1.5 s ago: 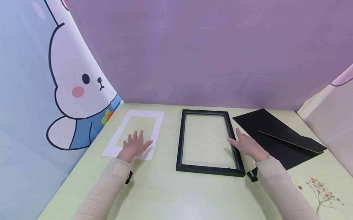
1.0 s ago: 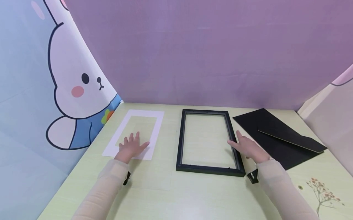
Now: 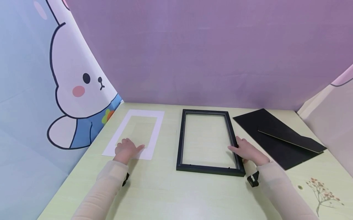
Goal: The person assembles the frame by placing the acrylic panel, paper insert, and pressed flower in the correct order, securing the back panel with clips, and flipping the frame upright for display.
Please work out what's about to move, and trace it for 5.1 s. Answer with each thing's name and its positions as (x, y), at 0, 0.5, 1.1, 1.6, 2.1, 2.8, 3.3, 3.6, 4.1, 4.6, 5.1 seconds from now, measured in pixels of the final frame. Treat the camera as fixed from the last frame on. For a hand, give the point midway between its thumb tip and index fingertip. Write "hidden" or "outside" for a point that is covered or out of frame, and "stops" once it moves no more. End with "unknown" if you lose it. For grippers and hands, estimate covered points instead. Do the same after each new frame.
clear acrylic panel: (148, 152) (148, 152) (148, 152) (148, 151) (148, 152) (147, 151) (147, 150) (147, 148) (149, 144) (156, 137) (164, 131)
left hand: (133, 145) (134, 149) (134, 151) (133, 150) (129, 151) (125, 151) (123, 147) (120, 145) (120, 141) (128, 136) (137, 131)

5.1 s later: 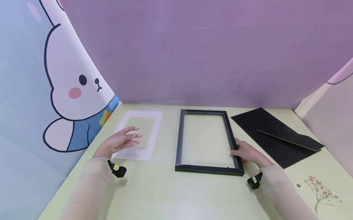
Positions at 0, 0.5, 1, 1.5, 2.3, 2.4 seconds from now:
clear acrylic panel: (163, 132) (172, 128) (177, 126) (184, 126) (194, 129) (195, 130)
left hand: (136, 132) (145, 128) (151, 125) (158, 125) (168, 128) (170, 128)

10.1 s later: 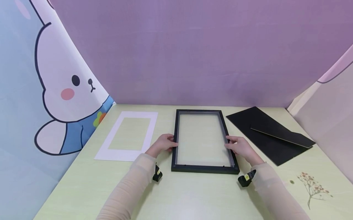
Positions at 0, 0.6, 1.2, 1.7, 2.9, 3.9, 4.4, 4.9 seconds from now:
left hand: (175, 141) (175, 141) (176, 141) (176, 141) (176, 141) (164, 136) (141, 135) (129, 137)

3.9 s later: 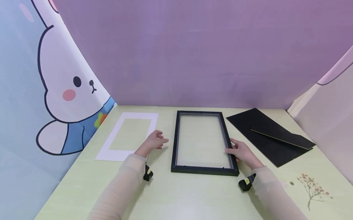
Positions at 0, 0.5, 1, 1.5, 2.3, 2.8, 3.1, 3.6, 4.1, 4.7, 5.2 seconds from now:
white paper mat insert: (130, 134) (130, 134) (130, 134) (130, 134) (129, 135) (132, 134) (132, 134) (132, 135) (132, 134) (132, 131) (139, 125)
left hand: (164, 137) (141, 136) (130, 138) (116, 141) (105, 148) (107, 149) (107, 149) (106, 149) (106, 146) (104, 140) unknown

